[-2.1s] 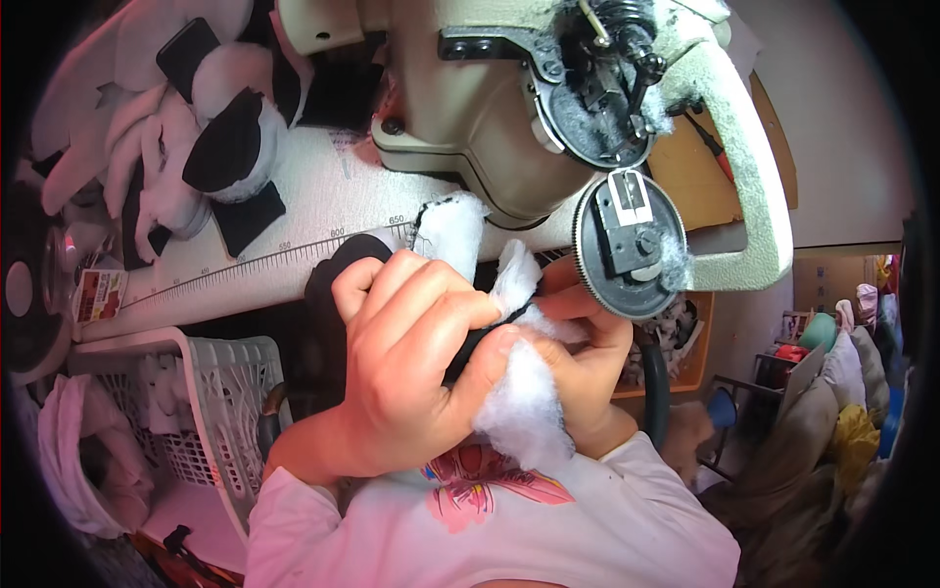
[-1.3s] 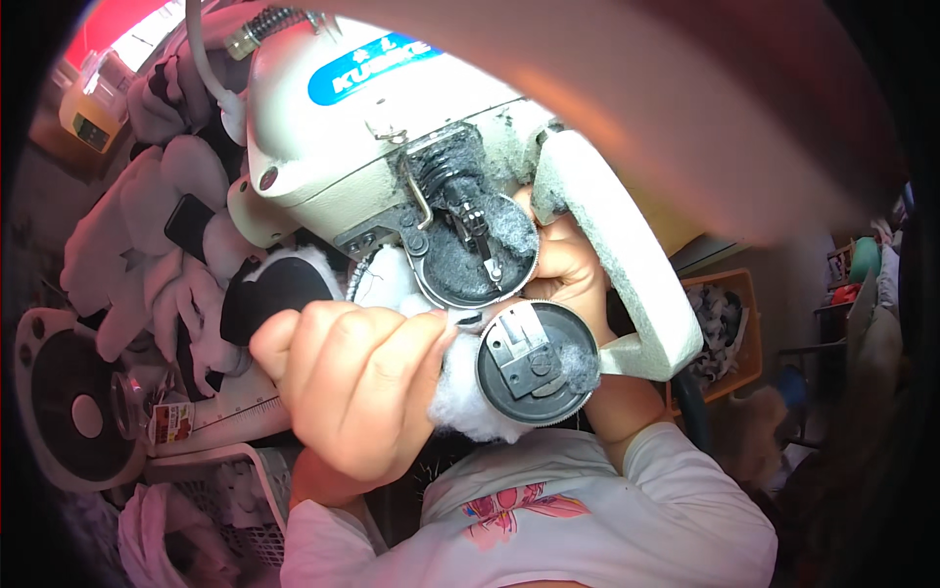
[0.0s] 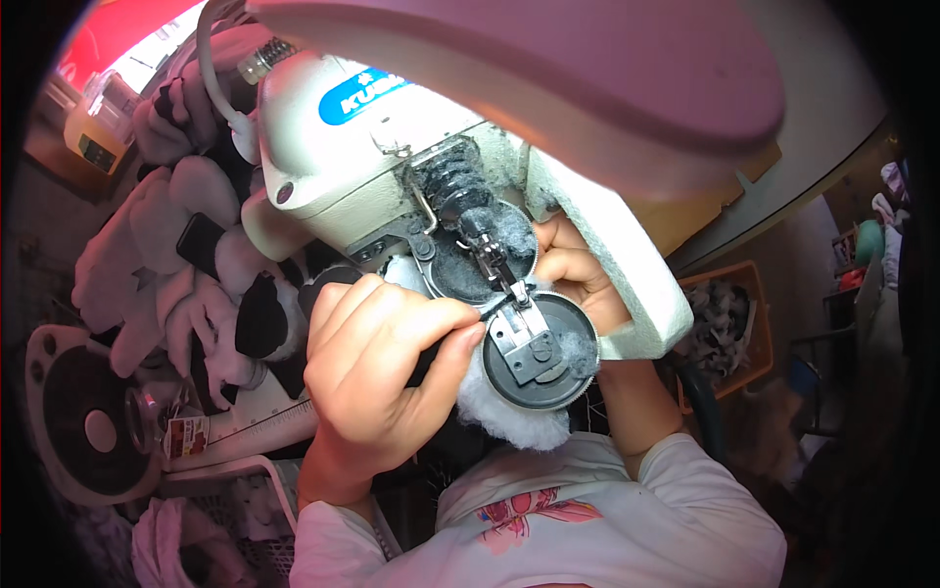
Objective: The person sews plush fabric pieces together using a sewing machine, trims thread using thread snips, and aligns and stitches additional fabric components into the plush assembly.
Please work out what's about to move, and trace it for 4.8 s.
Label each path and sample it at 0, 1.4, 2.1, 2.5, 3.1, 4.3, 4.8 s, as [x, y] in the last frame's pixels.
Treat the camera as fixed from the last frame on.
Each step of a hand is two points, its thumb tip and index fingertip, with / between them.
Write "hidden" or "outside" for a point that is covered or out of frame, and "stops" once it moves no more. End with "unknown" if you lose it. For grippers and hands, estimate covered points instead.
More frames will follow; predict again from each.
black and white plush fabric assembly: [477, 360] [463, 369] [474, 369] [475, 369] [483, 350] [479, 321] [495, 325]
left hand: [463, 325]/[461, 323] [428, 362]/[439, 335] [442, 320]/[441, 320] [454, 324]/[446, 320] [437, 340]/[434, 328] [436, 329]/[405, 293] [449, 339]/[442, 326]
right hand: [517, 311]/[512, 270] [455, 447]/[410, 408] [489, 408]/[423, 411] [479, 412]/[427, 422] [486, 390]/[446, 406] [490, 380]/[461, 355] [486, 385]/[490, 314]

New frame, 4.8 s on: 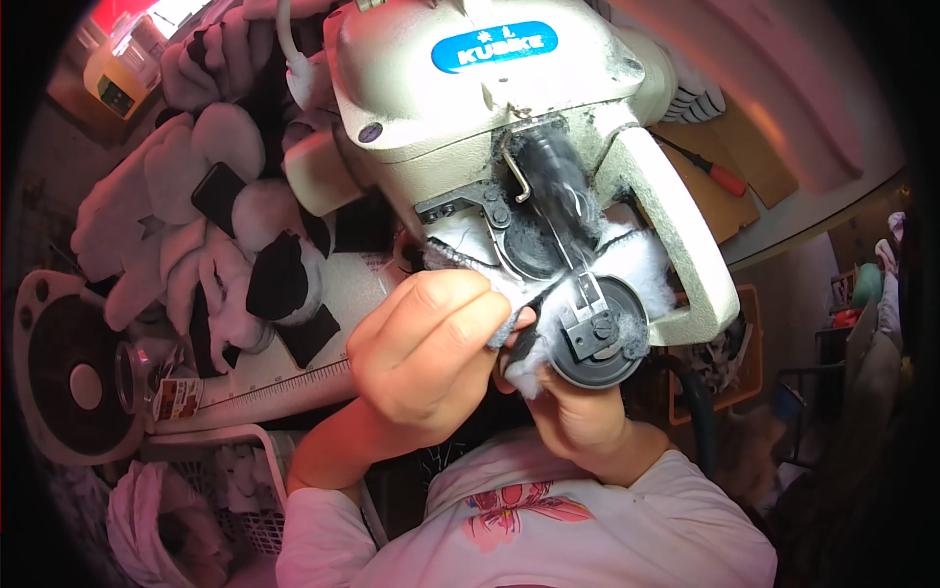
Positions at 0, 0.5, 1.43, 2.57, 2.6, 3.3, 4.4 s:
black and white plush fabric assembly: [540, 309] [570, 273] [607, 261] [585, 264] [583, 265] [542, 420] [533, 435]
left hand: [496, 318]/[500, 301] [522, 310]/[519, 294] [508, 321]/[510, 306] [557, 306]/[540, 292] [555, 306]/[539, 291] [532, 368]/[531, 359] [509, 400]/[507, 385]
right hand: [520, 369]/[528, 299] [520, 351]/[537, 306] [515, 357]/[540, 307] [606, 269]/[603, 229] [604, 270]/[601, 234] [568, 410]/[568, 365] [566, 435]/[568, 405]

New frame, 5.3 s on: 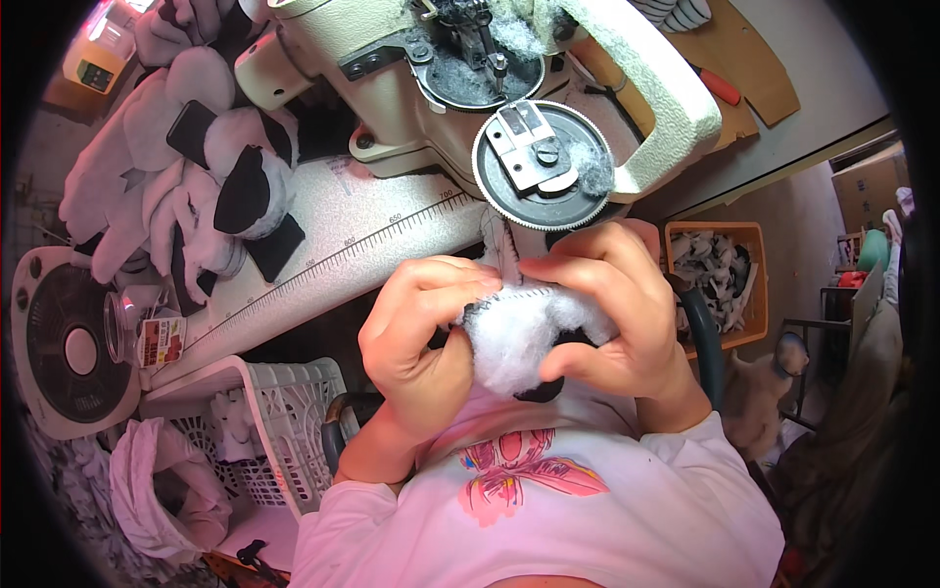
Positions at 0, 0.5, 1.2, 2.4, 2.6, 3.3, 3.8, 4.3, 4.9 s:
black and white plush fabric assembly: [517, 331] [521, 331] [524, 313] [525, 357] [517, 361] [517, 368] [524, 374] [518, 364] [520, 355]
thread snips: hidden hidden hidden [605, 335] [568, 331] [556, 335] [574, 343] [561, 353] [574, 361]
left hand: [464, 316]/[487, 286] [464, 310]/[486, 282] [487, 292]/[485, 291] [492, 333]/[481, 333] [486, 338]/[474, 338] [490, 345]/[486, 345] [502, 360]/[498, 359] [487, 364]/[480, 358] [492, 374]/[484, 360]
right hand: [533, 332]/[538, 271] [532, 365]/[550, 278] [623, 327]/[599, 316] [597, 359]/[614, 283] [565, 350]/[561, 293] [538, 351]/[545, 304] [545, 360]/[552, 319] [549, 371]/[554, 323] [558, 374]/[568, 332]

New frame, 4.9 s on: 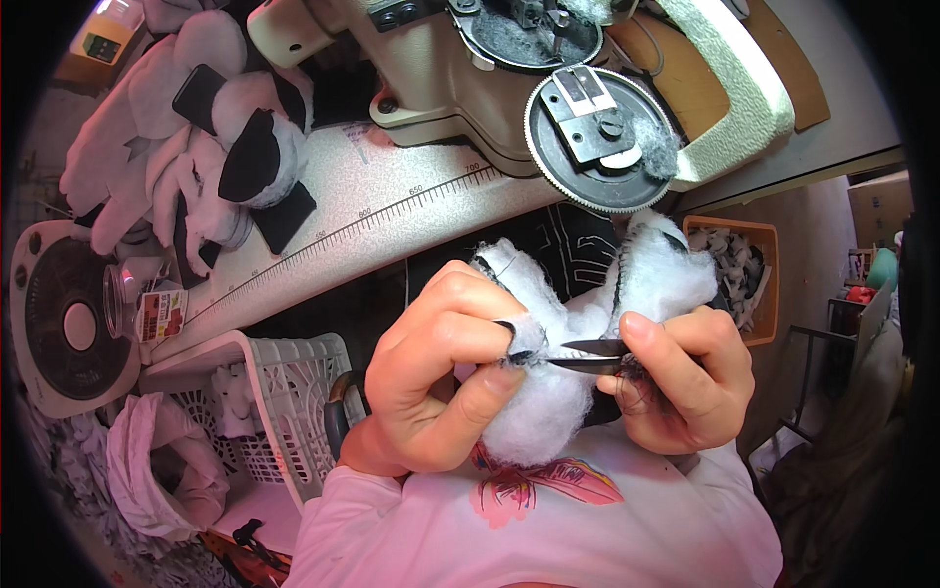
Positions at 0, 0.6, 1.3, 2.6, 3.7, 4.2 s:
black and white plush fabric assembly: [555, 350] [560, 349] [572, 320] [553, 293] [564, 285] [588, 300]
thread snips: [609, 359] [617, 357] [657, 365] [695, 306] hidden hidden
left hand: [523, 369]/[516, 354] [533, 372]/[525, 361] [551, 354]/[546, 348] [501, 313]/[500, 296] [526, 286]/[517, 290] [554, 316]/[554, 279]
right hand: [587, 370]/[611, 328] [580, 371]/[604, 325] [598, 351]/[599, 323] [651, 302]/[667, 279] [599, 266]/[604, 249] [631, 258]/[634, 270]

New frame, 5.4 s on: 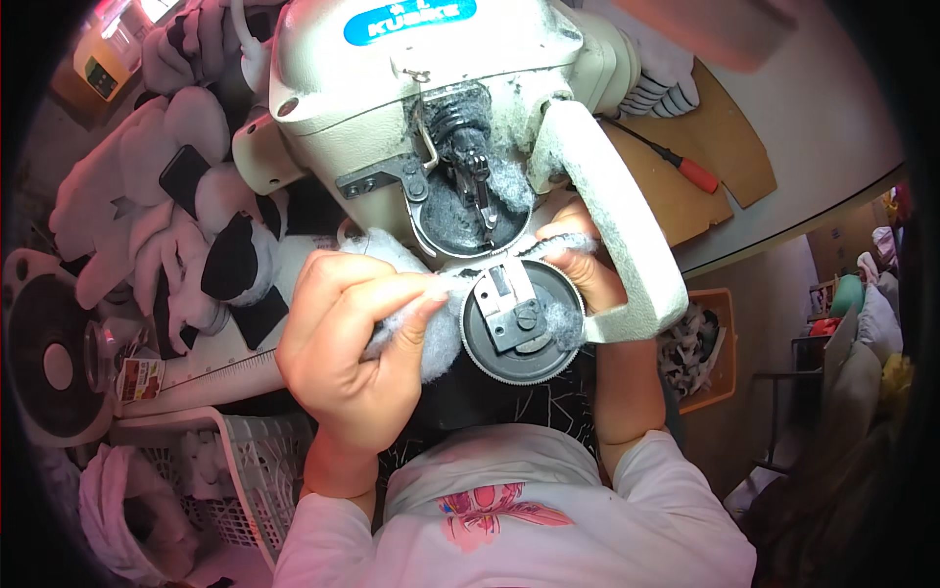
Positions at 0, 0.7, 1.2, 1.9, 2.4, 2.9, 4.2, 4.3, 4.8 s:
black and white plush fabric assembly: [448, 294] [462, 275] [451, 294] [484, 293] [480, 307] [491, 303] [571, 238] [577, 233] [585, 234]
left hand: [437, 290]/[423, 277] [449, 272]/[439, 264] [406, 359]/[414, 284] [432, 282]/[421, 261] [443, 298]/[430, 280] [432, 311]/[460, 269] [466, 292]/[458, 275] [461, 289]/[457, 274] [466, 292]/[452, 281]
right hand: [526, 258]/[542, 210] [565, 223]/[573, 169] [458, 368]/[463, 295] [466, 323]/[429, 278] [547, 381]/[468, 365] [507, 361]/[470, 334] [470, 349]/[505, 279] [467, 346]/[493, 281] [477, 343]/[522, 283]

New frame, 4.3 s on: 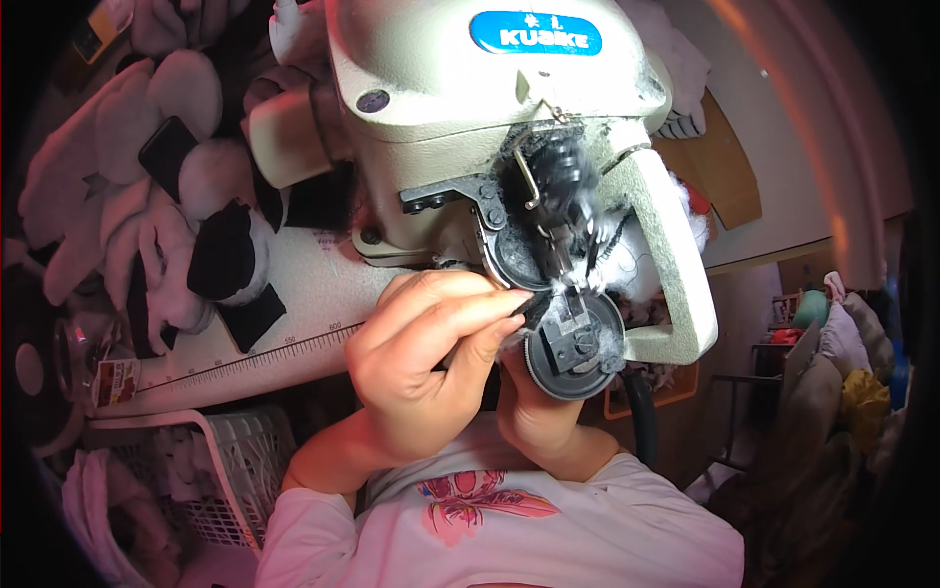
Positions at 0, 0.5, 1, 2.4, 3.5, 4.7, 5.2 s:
black and white plush fabric assembly: [614, 268] [609, 262] [601, 254] [530, 407] [539, 405] [528, 401] [496, 404]
left hand: [504, 314]/[504, 300] [500, 313]/[495, 307] [527, 309]/[515, 307] [507, 376]/[503, 356] [527, 408]/[520, 384] [477, 384]/[480, 372] [471, 375]/[464, 340]
right hand: [492, 363]/[524, 303] [490, 354]/[532, 296] [627, 363]/[630, 315] [559, 394]/[559, 352] [519, 393]/[538, 346] [533, 395]/[577, 332] [525, 407]/[529, 369]

